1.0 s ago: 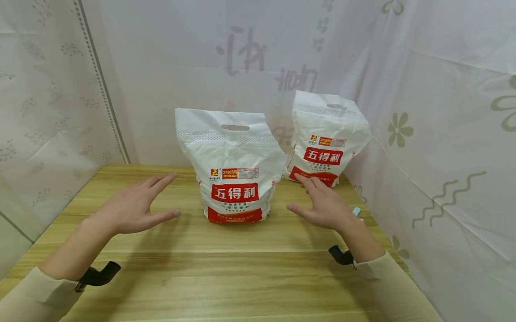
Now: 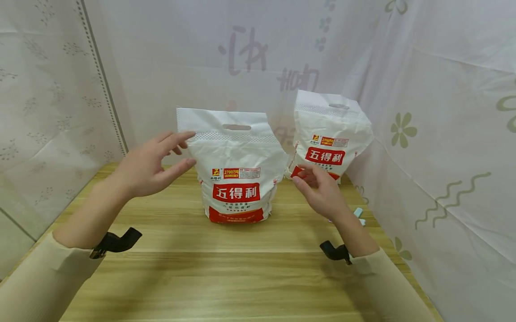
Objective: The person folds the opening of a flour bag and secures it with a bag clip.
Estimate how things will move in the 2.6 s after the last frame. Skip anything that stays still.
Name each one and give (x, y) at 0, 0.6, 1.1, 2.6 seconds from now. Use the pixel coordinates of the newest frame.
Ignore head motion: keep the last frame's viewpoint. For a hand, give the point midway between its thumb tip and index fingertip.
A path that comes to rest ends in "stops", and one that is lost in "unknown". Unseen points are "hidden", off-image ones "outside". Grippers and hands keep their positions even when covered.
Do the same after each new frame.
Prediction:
left hand: (203, 149) (250, 110) (267, 119) (262, 130)
right hand: (305, 172) (301, 158) (297, 153) (286, 158)

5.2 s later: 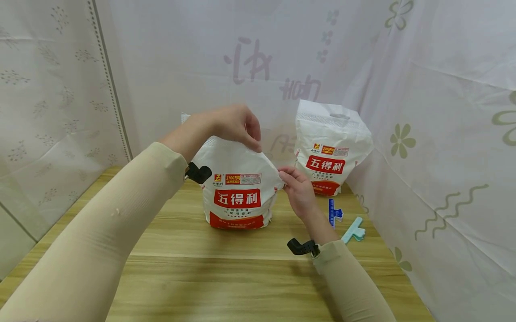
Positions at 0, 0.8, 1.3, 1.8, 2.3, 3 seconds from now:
right hand: (290, 171) (282, 172) (281, 172) (281, 172) (278, 166) (277, 167)

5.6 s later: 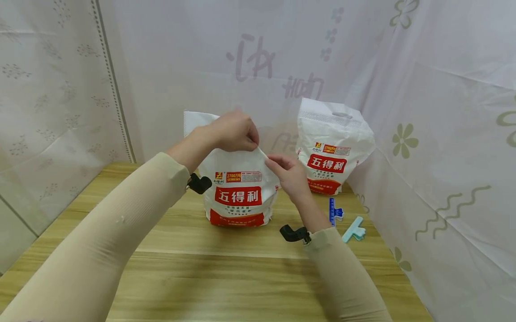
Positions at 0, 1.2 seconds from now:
right hand: (274, 160) (286, 176)

